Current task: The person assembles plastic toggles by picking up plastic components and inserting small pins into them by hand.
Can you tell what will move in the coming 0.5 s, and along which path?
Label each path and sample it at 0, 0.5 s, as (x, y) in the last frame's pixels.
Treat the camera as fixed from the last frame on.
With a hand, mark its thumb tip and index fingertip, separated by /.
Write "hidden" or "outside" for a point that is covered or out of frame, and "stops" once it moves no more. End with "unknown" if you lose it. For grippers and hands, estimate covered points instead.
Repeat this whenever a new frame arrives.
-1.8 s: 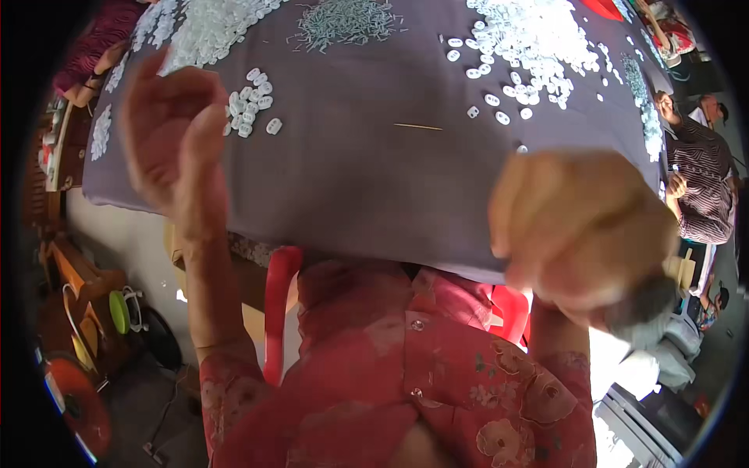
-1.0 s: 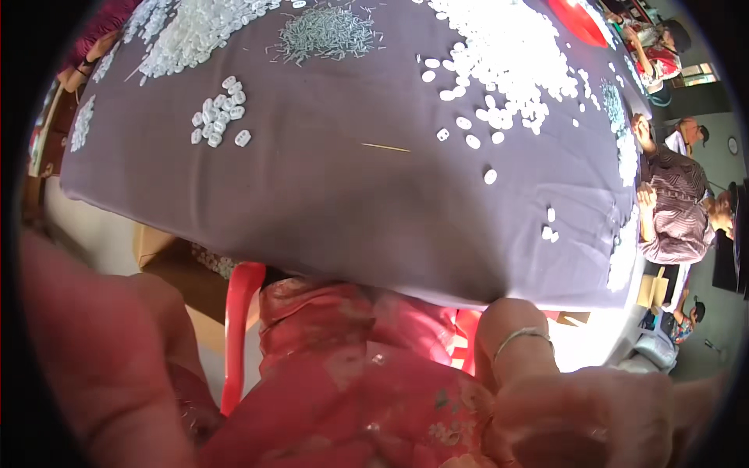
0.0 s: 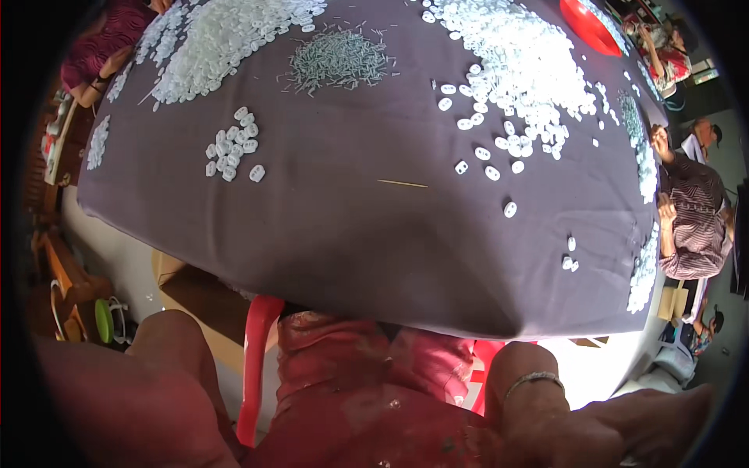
left hand: (122, 404)/(75, 352) (115, 389)/(78, 332)

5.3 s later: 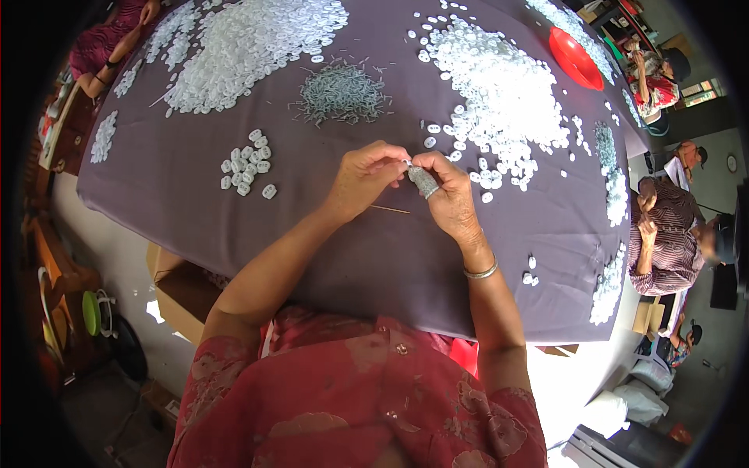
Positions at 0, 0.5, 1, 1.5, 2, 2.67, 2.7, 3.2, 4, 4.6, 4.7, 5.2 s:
white oval plastic toggle half: (407, 164) (393, 151) (337, 106) (365, 123) (377, 133) (385, 137) (386, 139) (396, 145) (396, 146) (391, 143) stops
left hand: (401, 164)/(409, 158) (386, 151)/(392, 144) (334, 109)/(338, 102) (361, 124)/(366, 117) (374, 134)/(379, 128) (382, 140)/(387, 131) (384, 142)/(388, 131) (392, 150)/(394, 129) (391, 148)/(393, 127) (388, 146)/(388, 124) stops
right hand: (418, 168)/(415, 163) (492, 176)/(488, 172) (425, 111)/(417, 107) (403, 127)/(401, 121) (422, 141)/(425, 138) (402, 152)/(406, 147) (403, 150)/(407, 146) (409, 138)/(408, 131) (403, 140)/(404, 129) (401, 136)/(400, 129) stops

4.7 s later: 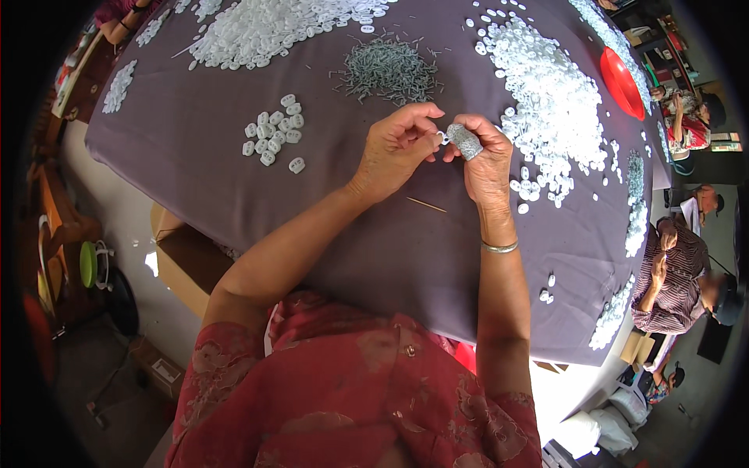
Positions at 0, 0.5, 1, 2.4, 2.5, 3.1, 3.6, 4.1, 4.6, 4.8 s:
white oval plastic toggle half: (500, 210) (500, 210) (500, 210) (500, 210) (500, 210) (497, 211) (488, 161) (462, 132) stops
left hand: (437, 139)/(442, 115) (435, 140)/(439, 110) (435, 138)/(438, 109) (427, 129)/(440, 123) (428, 130)/(440, 123) (433, 134)/(445, 128) (441, 140)/(453, 137) stops
right hand: (451, 132)/(451, 124) (448, 130)/(447, 124) (446, 130)/(445, 127) (511, 208)/(511, 201) (508, 207)/(509, 199) (506, 210)/(502, 199) (493, 162)/(491, 144) (469, 141)/(468, 126) stops

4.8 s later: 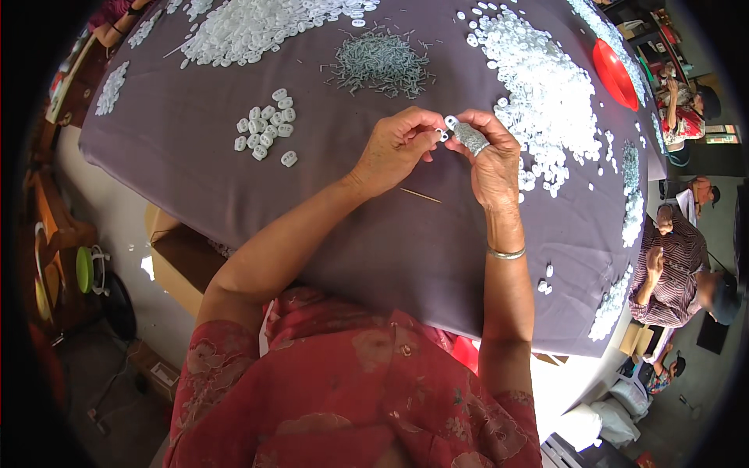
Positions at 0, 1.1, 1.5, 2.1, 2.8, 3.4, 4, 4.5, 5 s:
white oval plastic toggle half: (442, 136) (437, 133) (437, 136) (441, 141) (441, 151) (439, 154) (427, 132) (283, 116) hidden
white oval plastic toggle half: (451, 122) (441, 127) (442, 131) (444, 138) (443, 150) (439, 153) (427, 132) (283, 116) hidden
left hand: (437, 134)/(447, 127) (433, 134)/(443, 115) (432, 135)/(440, 116) (431, 137)/(443, 121) (440, 141)/(447, 121) (435, 145)/(446, 127) (421, 125)/(426, 117) (279, 113)/(279, 106) (401, 141)/(407, 130)
right hand: (459, 131)/(459, 116) (447, 134)/(447, 122) (434, 145)/(441, 128) (436, 148)/(445, 129) (430, 152)/(444, 141) (426, 156)/(440, 148) (428, 152)/(448, 128) (521, 124)/(522, 120) (523, 171)/(522, 165)

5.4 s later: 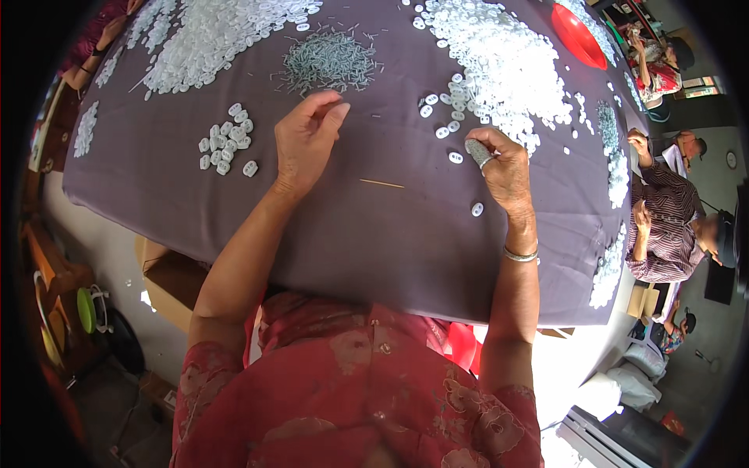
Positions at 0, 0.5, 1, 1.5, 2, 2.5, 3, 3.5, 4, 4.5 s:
white oval plastic toggle half: (455, 157) (455, 157) (455, 157) (455, 157) (452, 162) (410, 133) (377, 126) (372, 130) (375, 123) (370, 123)
left hand: (348, 110)/(346, 102) (341, 98)/(343, 133) (349, 105)/(343, 135) (352, 107)/(344, 134) (357, 107)/(348, 134) (381, 135)/(384, 113) (376, 126)/(377, 118) (370, 123)/(378, 117) stops
right hand: (472, 145)/(469, 138) (520, 139)/(518, 129) (480, 153)/(479, 141) (477, 149)/(477, 141) (461, 152)/(458, 143) (423, 135)/(422, 130) (392, 129)/(388, 122) stops

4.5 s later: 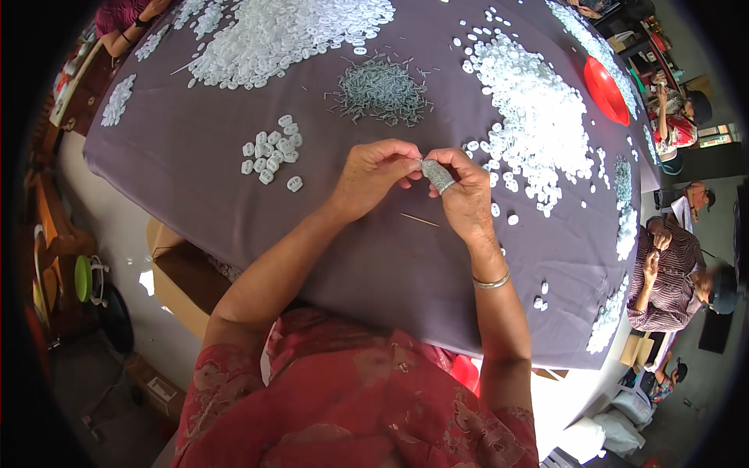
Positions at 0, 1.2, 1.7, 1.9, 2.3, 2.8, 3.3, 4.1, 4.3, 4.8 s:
white oval plastic toggle half: (420, 163) (405, 142) (412, 145) (417, 147) (410, 144) (422, 152) (422, 159) (418, 162) stops
small grey metal pin: hidden hidden hidden hidden hidden (430, 138) (427, 154) (422, 160) stops
left hand: (413, 162)/(420, 156) (404, 142)/(408, 137) (410, 146)/(414, 140) (413, 148)/(418, 140) (408, 146)/(413, 138) (419, 155)/(423, 141) (420, 162)/(424, 137) (417, 166)/(420, 136) (419, 162)/(420, 132) (414, 163)/(413, 133)
right hand: (432, 165)/(427, 162) (445, 107)/(434, 107) (439, 112)/(436, 107) (441, 116)/(439, 113) (448, 119)/(439, 117) (427, 135)/(427, 137) (434, 147)/(431, 142) (426, 153)/(423, 150) (428, 151)/(425, 148) (422, 154)/(419, 151)

